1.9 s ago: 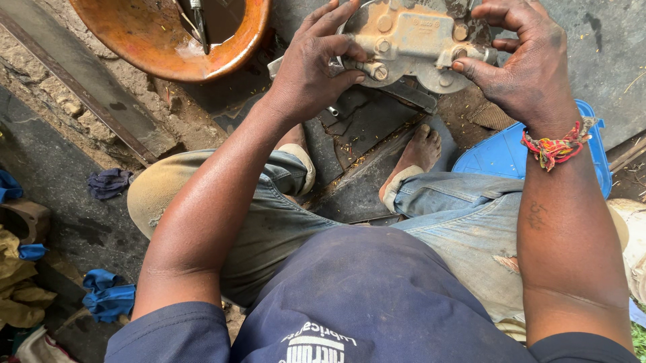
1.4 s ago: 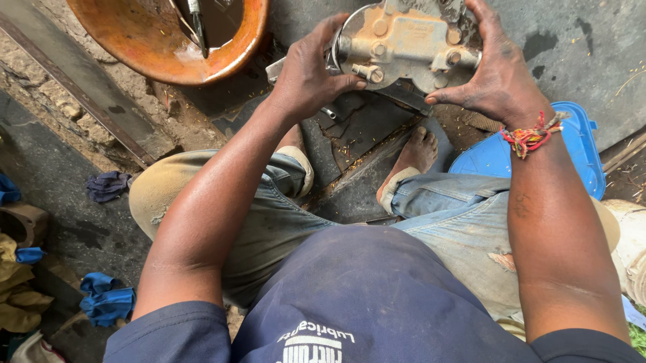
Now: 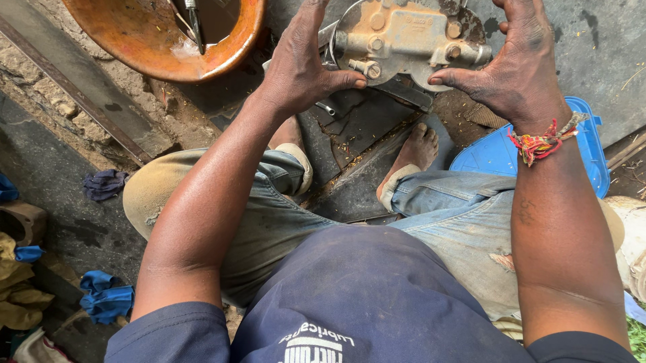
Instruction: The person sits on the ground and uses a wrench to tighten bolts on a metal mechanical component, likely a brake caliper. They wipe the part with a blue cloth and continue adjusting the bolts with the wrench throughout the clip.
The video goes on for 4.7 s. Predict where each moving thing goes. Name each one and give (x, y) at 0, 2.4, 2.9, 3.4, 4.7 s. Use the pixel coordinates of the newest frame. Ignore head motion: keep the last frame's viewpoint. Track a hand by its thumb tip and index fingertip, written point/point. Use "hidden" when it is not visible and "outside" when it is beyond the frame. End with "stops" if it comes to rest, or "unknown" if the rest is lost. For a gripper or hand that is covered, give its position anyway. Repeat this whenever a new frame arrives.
metal twin-canister filter housing: (410, 40) (340, 75) (446, 17) outside (370, 61)
long silver ring wrench: hidden hidden (466, 39) (430, 35) (426, 31)
left hand: (358, 87)/outside outside (422, 81)/outside (416, 36)/outside (394, 7)/outside
right hand: (434, 86)/outside (331, 140)/(328, 105) (468, 78)/(449, 97) (450, 65)/(450, 81) (434, 56)/(421, 34)

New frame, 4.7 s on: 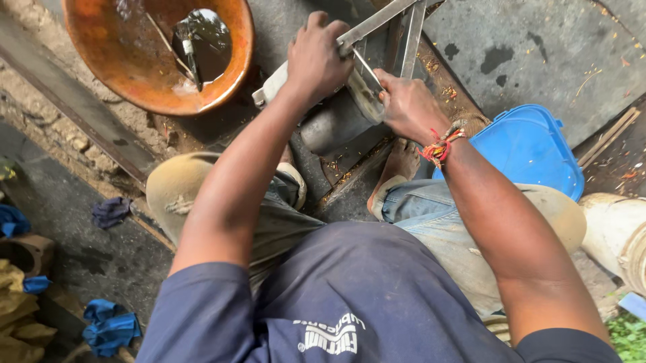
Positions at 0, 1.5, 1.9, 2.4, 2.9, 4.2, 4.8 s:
long silver ring wrench: (373, 76) (426, 48) (429, 35) (398, 73) (374, 68) (409, 48) (414, 60)
left hand: (348, 59)/(347, 34) (338, 60)/(338, 36) (338, 61)/(338, 42) (356, 86)/(340, 36) stops
right hand: (383, 93)/(370, 78) (433, 37)/(414, 34) (429, 41)/(417, 41) (392, 76)/(390, 67) (391, 75)/(386, 74) (411, 50)/(398, 52) (426, 44)/(405, 55)

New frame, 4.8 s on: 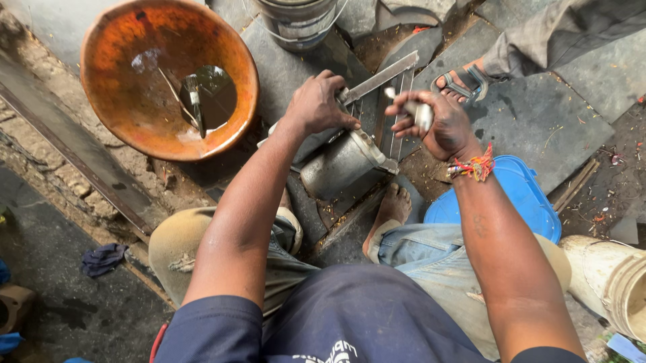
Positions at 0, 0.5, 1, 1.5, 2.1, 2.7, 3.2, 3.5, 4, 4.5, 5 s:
long silver ring wrench: (410, 107) (380, 119) (377, 117) (374, 123) (374, 110) (377, 113) (367, 107) (364, 112) (380, 115) (381, 115) (370, 125)
left hand: (358, 131)/(343, 84) (358, 127)/(344, 84) (354, 125)/(345, 86) (354, 125)/(343, 87) (354, 128)/(344, 85) (353, 126)/(348, 87) (353, 127)/(346, 87) (355, 126)/(345, 85) (353, 126)/(342, 86) (348, 102)/(338, 84) (343, 102)/(337, 89)
right hand: (420, 94)/(402, 102) (390, 133)/(375, 115) (383, 127)/(369, 114) (375, 128)/(367, 115) (388, 121)/(379, 113) (382, 123)/(376, 111) (380, 117)/(370, 112) (379, 125)/(371, 122) (389, 128)/(383, 120) (372, 134)/(371, 135) (369, 134)/(367, 147)

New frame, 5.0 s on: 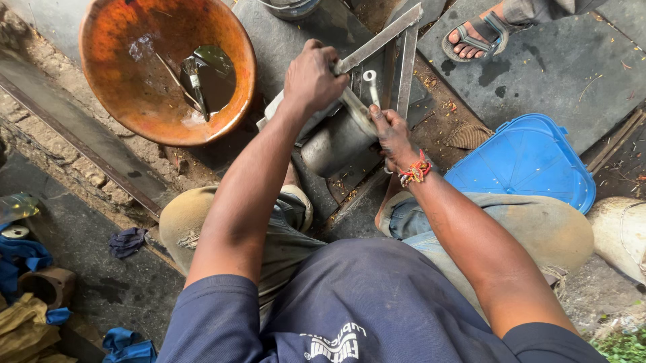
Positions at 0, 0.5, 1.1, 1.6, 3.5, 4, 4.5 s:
metal twin-canister filter housing: (331, 121) (369, 58) (366, 70) (370, 71) hidden hidden hidden
long silver ring wrench: (376, 101) (442, 32) (404, 54) (435, 49) hidden (164, 263) (164, 263)
bright blue cloth: (128, 346) (128, 346) (128, 346) (128, 346) (128, 346) (128, 346) (95, 353)
left hand: (342, 79)/(336, 65) (351, 66)/(330, 52) (337, 81)/(342, 64) (342, 82)/(345, 73) unknown
right hand: (374, 110)/(374, 124) (404, 60)/(418, 49) (398, 79)/(407, 60) (404, 83)/(410, 66) unknown

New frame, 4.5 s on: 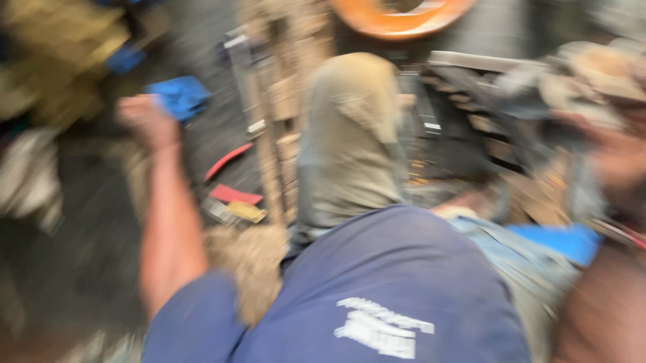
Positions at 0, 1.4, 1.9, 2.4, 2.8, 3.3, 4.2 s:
metal twin-canister filter housing: hidden outside outside outside outside (609, 115) (606, 117)
bright blue cloth: (178, 98) (450, 110) (448, 98) (445, 105) (485, 100) (571, 80) (565, 88)
left hand: (150, 88)/(143, 98) (472, 110)/(479, 93) (469, 97)/(474, 81) (468, 102)/(474, 86) (528, 86)/(506, 86) (585, 103)/(603, 95) (581, 107)/(594, 98)

